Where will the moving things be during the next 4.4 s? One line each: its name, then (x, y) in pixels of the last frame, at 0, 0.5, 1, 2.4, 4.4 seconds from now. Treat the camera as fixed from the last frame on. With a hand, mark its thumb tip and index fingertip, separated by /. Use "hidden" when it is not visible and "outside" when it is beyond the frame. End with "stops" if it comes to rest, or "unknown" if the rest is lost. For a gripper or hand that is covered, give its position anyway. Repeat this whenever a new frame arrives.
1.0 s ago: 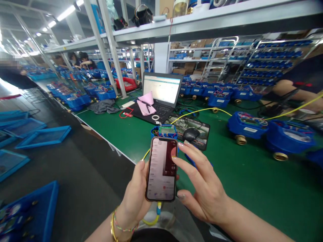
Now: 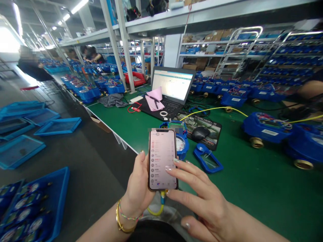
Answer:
right hand: (183, 222)/(169, 191) (182, 228)/(167, 195) (182, 226)/(168, 195) (187, 191)/(178, 167) (189, 175)/(185, 147)

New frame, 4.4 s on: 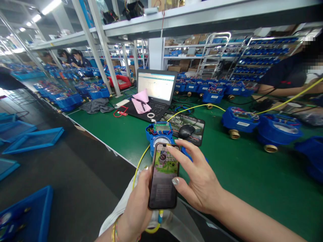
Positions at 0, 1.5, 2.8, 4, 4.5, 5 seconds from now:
right hand: (173, 177)/(168, 149) (174, 197)/(166, 166) (164, 215)/(152, 184) (166, 215)/(155, 184) (172, 209)/(161, 179) (174, 202)/(164, 166)

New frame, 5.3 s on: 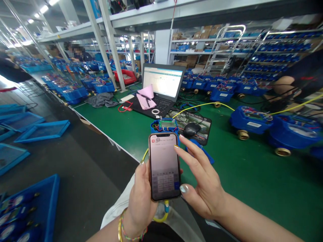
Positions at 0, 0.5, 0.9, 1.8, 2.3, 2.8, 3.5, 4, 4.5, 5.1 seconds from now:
smartphone: (165, 166) (165, 167) (162, 165) (158, 162) (157, 162) (160, 163) (161, 165) stops
left hand: (151, 159)/(167, 155) (152, 158)/(166, 156) (143, 157)/(162, 148) (140, 155)/(159, 147) (140, 156)/(159, 148) (142, 157)/(161, 147) (142, 158)/(160, 149) stops
right hand: (181, 187)/(176, 149) (180, 188)/(172, 154) (178, 190)/(167, 162) (174, 204)/(162, 180) (176, 204)/(164, 181) (175, 206)/(164, 179) (177, 193)/(169, 164) (177, 182)/(173, 152) (177, 199)/(166, 172) (179, 196)/(171, 164)

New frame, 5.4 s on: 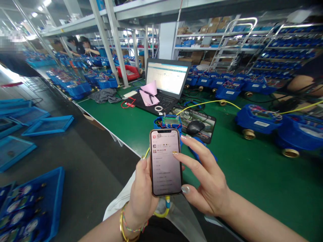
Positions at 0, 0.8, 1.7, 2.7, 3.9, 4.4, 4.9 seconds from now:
smartphone: (166, 162) (174, 168) (169, 163) (167, 163) stops
left hand: (148, 153)/(167, 146) (164, 157)/(177, 159) (151, 153)/(170, 149) (152, 155)/(170, 149) (150, 154)/(169, 148) (147, 154)/(165, 145) (146, 154)/(166, 146)
right hand: (183, 187)/(175, 156) (188, 173)/(180, 145) (186, 168)/(181, 131) (184, 176)/(172, 155) (184, 174)/(168, 154) (178, 188)/(168, 167) (182, 185)/(173, 159)

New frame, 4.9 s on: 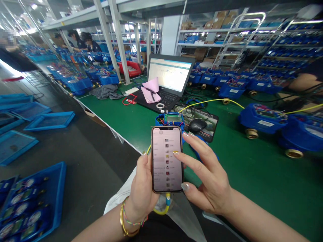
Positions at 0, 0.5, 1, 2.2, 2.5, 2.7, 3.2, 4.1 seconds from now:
smartphone: (168, 159) (167, 159) (166, 159) (189, 154) (226, 163) (235, 166) (234, 170) (233, 172)
left hand: (148, 151)/(168, 143) (148, 151)/(168, 144) (147, 151)/(165, 143) (172, 140)/(191, 140) (207, 146)/(230, 150) (215, 149)/(240, 154) (217, 155)/(233, 158) (218, 158)/(232, 161)
right hand: (184, 182)/(175, 156) (181, 178)/(176, 151) (182, 178)/(170, 161) (209, 161)/(210, 128) (233, 172)/(233, 138) (242, 176)/(244, 143) (251, 174)/(240, 151) (251, 176)/(238, 154)

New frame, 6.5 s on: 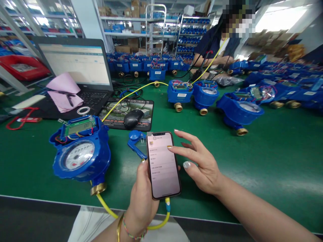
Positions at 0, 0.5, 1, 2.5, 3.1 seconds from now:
right hand: (182, 163)/(168, 150) (184, 161)/(173, 144) (176, 168)/(164, 150) (184, 163)/(170, 150) (184, 164)/(170, 150)

